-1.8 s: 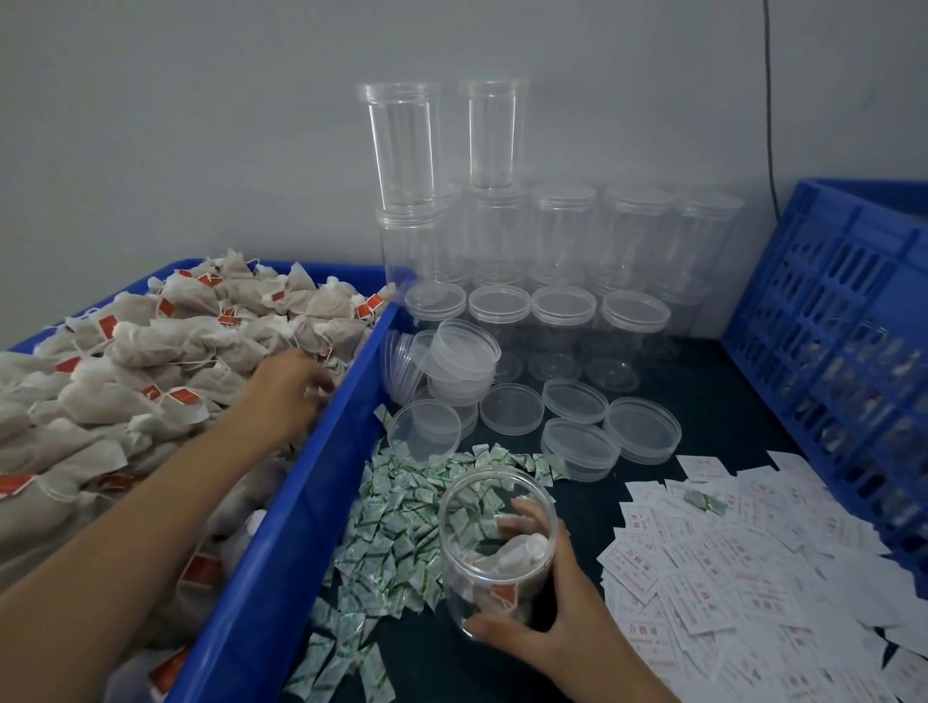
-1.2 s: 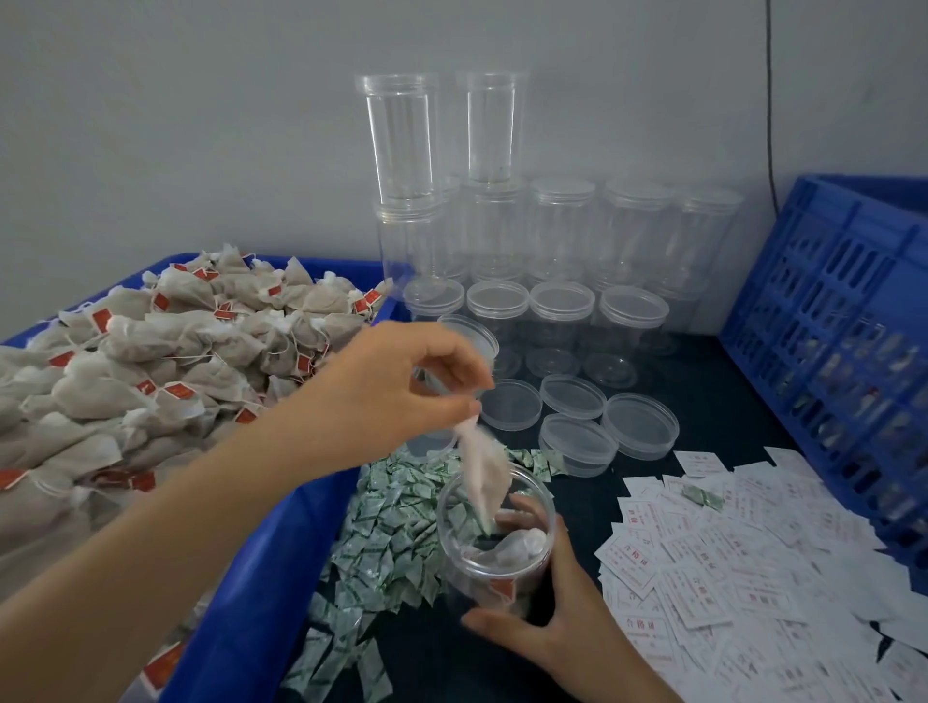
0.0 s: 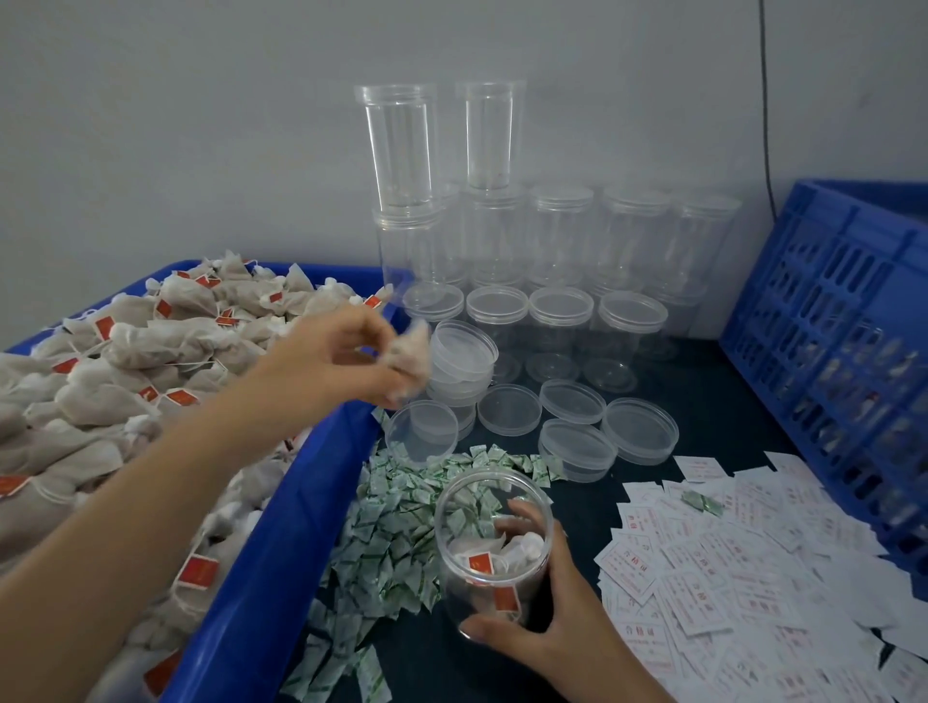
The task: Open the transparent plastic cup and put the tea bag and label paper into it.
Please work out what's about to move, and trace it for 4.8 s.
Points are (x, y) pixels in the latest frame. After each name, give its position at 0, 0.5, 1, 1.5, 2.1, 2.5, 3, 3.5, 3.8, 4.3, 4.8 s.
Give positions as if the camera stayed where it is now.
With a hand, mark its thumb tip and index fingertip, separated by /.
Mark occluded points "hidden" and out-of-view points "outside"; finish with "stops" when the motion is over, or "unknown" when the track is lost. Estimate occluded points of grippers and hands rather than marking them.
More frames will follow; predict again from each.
white tea bag: (407, 355) (485, 536) (485, 536) (485, 536) (485, 536) hidden hidden hidden hidden hidden hidden
white tea bag: hidden hidden hidden (360, 381) (447, 420) (494, 507) (494, 524) (494, 524) (494, 524) (494, 524) (508, 547)
left hand: (413, 384)/(400, 362) (311, 391)/(322, 377) (298, 434)/(303, 428) (353, 365)/(348, 358) (435, 421)/(438, 407) (497, 501)/(503, 478) (482, 537)/(495, 482) (568, 616)/(469, 453) (542, 584)/(465, 454) (541, 586)/(483, 454) (539, 586)/(520, 547)
right hand: (456, 644)/(505, 497) (457, 642)/(507, 498) (454, 641)/(507, 494) (455, 640)/(506, 495) (439, 624)/(499, 496) (439, 629)/(500, 495) (557, 582)/(525, 515) (534, 548)/(519, 512) (546, 533)/(547, 534) (509, 490)/(506, 487) (611, 567)/(648, 503)

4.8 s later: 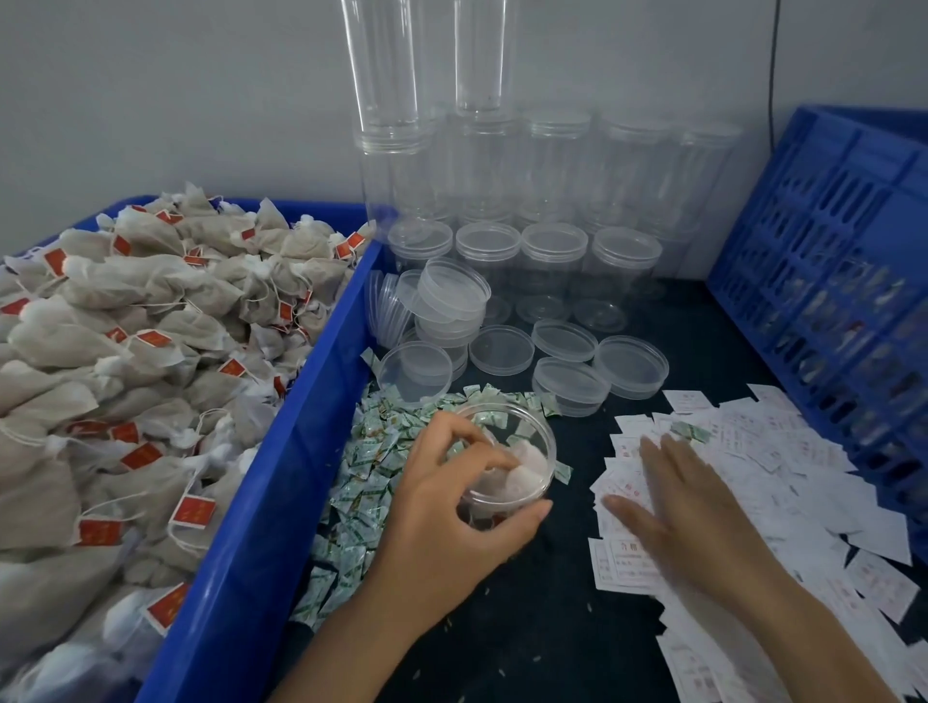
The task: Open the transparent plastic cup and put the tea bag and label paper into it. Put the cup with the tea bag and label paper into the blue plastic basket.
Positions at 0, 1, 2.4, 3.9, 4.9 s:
transparent plastic cup: (505, 467) (505, 486) outside outside hidden
white label paper: hidden (495, 460) outside hidden hidden
left hand: (549, 506)/(527, 472) (547, 509)/(503, 420) outside outside (730, 192)/(755, 180)
right hand: (607, 492)/(641, 433) (480, 440)/(503, 440) outside outside (710, 138)/(715, 105)

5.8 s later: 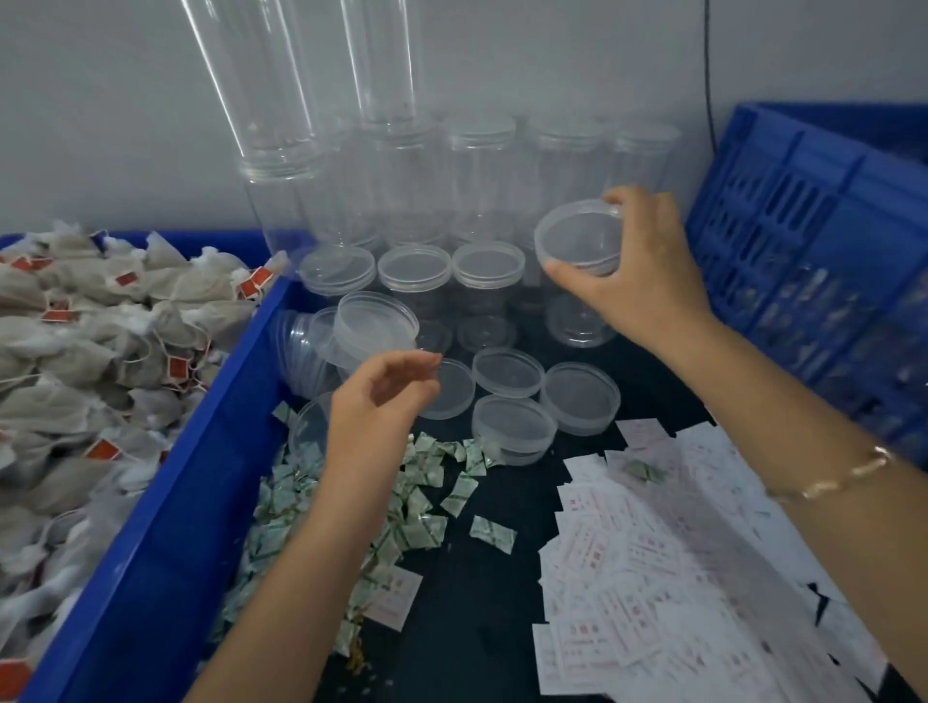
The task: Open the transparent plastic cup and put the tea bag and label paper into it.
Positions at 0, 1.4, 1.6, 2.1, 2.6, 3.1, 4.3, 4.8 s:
transparent plastic cup: (583, 278) (455, 627) (458, 623) (447, 620) (445, 624) (458, 622) (468, 637) (481, 616)
clear plastic lid: (583, 235) (451, 628) (438, 621) (433, 623) (425, 643) (430, 628) (435, 674) (668, 390)
left hand: (434, 383)/(440, 359) outside/(456, 561) (516, 695)/(475, 559) outside/(461, 547) outside/(459, 537) outside/(463, 533) outside/(466, 553) outside/(475, 537)
right hand: (546, 265)/(603, 200) (485, 671)/(396, 575) (392, 663)/(432, 529) (444, 670)/(406, 576) outside/(350, 502) (409, 654)/(451, 553) outside/(368, 616) (651, 410)/(701, 397)

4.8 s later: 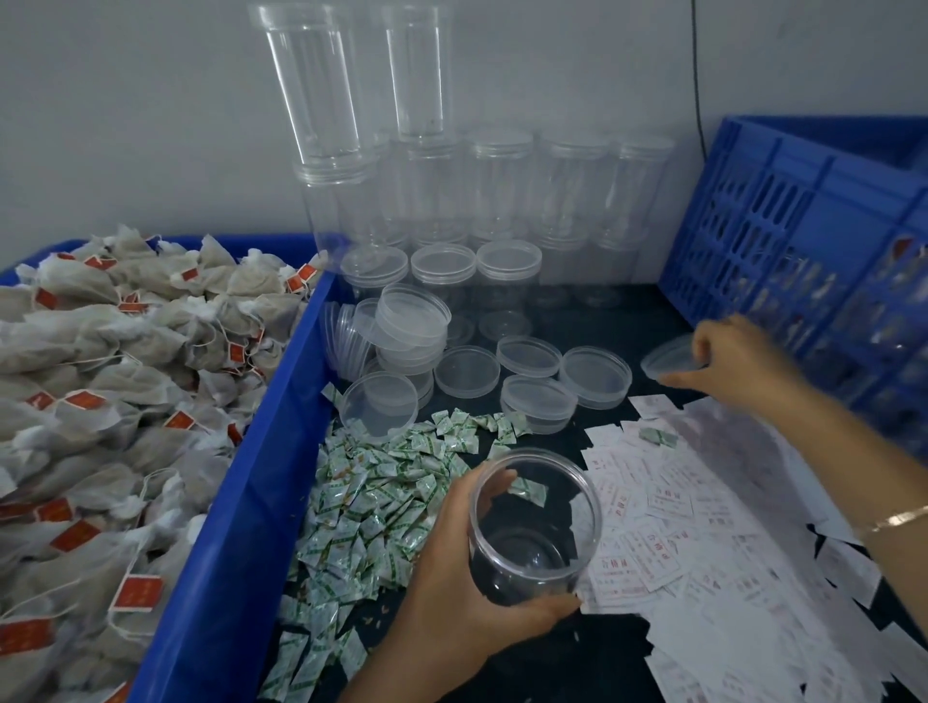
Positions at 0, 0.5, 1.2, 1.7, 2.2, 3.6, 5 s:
transparent plastic cup: (532, 530) (536, 532) (502, 524) stops
clear plastic lid: (674, 359) (666, 376) stops
white tea bag: hidden hidden hidden hidden (336, 309) (505, 539) hidden
left hand: (583, 608)/(525, 465) (600, 645)/(454, 421) (254, 406)/(260, 378) (261, 386)/(268, 386) (349, 294)/(353, 268) (231, 361)/(233, 357) (182, 413)/(172, 358)
right hand: (660, 380)/(703, 366) (596, 490)/(576, 411) (457, 623)/(506, 463) (456, 615)/(507, 463) (455, 620)/(509, 465) (460, 609)/(511, 461) (458, 608)/(513, 459)

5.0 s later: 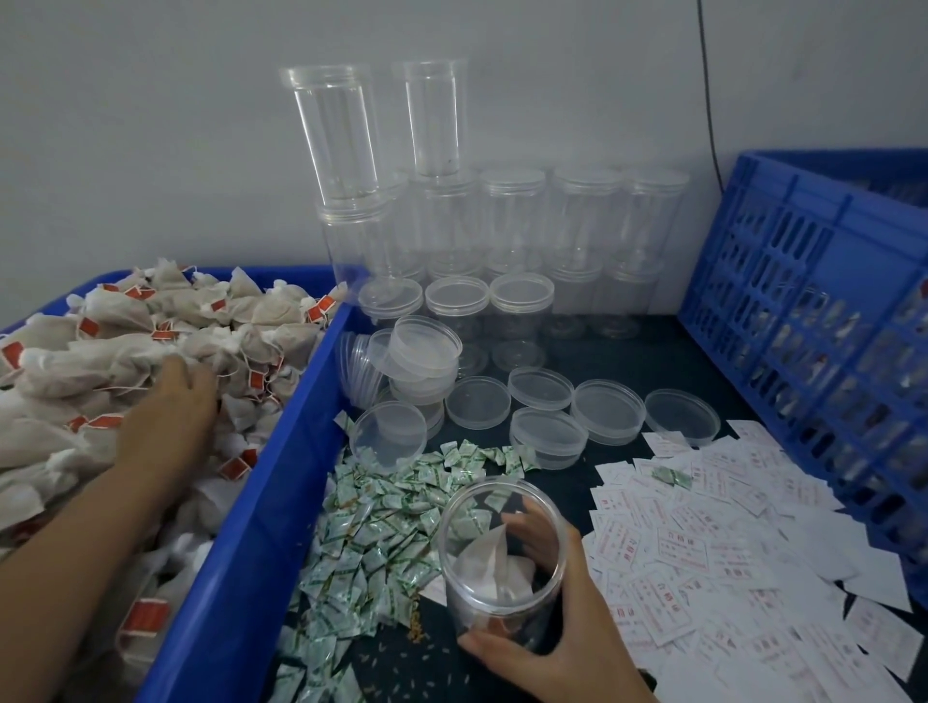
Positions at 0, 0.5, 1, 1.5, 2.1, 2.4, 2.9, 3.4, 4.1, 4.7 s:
white tea bag: hidden (202, 388) (247, 375) (482, 441) (501, 569) (501, 569) (501, 569) hidden hidden hidden
white tea bag: hidden hidden hidden hidden hidden hidden (279, 355) (516, 542) stops
left hand: (202, 440)/(196, 386) (193, 415)/(179, 385) (249, 361)/(215, 368) (499, 437)/(492, 396) (261, 434)/(274, 407) (231, 431)/(227, 409) (298, 352)/(273, 350) (342, 370)/(351, 358) (246, 428)/(248, 410) (286, 368)/(245, 372)

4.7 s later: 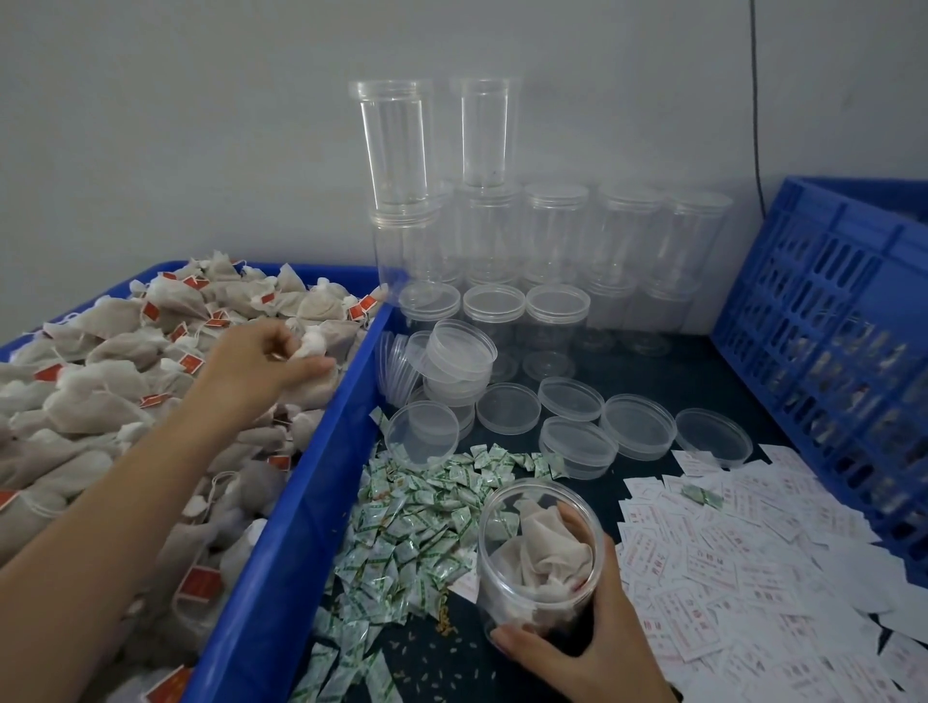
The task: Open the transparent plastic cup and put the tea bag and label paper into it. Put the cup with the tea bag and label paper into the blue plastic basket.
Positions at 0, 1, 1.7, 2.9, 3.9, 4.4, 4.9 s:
transparent plastic cup: (539, 565) (532, 581) (533, 585) (538, 589) (530, 595) (746, 518) outside
white tea bag: (310, 368) (539, 563) (539, 563) (539, 563) hidden hidden hidden
white label paper: hidden hidden hidden (623, 558) (528, 569) (755, 492) outside
left hand: (336, 360)/(299, 361) (545, 641)/(581, 485) (539, 635)/(561, 481) (552, 652)/(570, 489) (545, 656)/(563, 475) (822, 626)/(745, 374) outside
right hand: (484, 648)/(543, 503) (511, 526)/(491, 494) (578, 446)/(565, 430) (585, 530)/(595, 523) (500, 561)/(516, 490) (706, 522)/(658, 356) outside

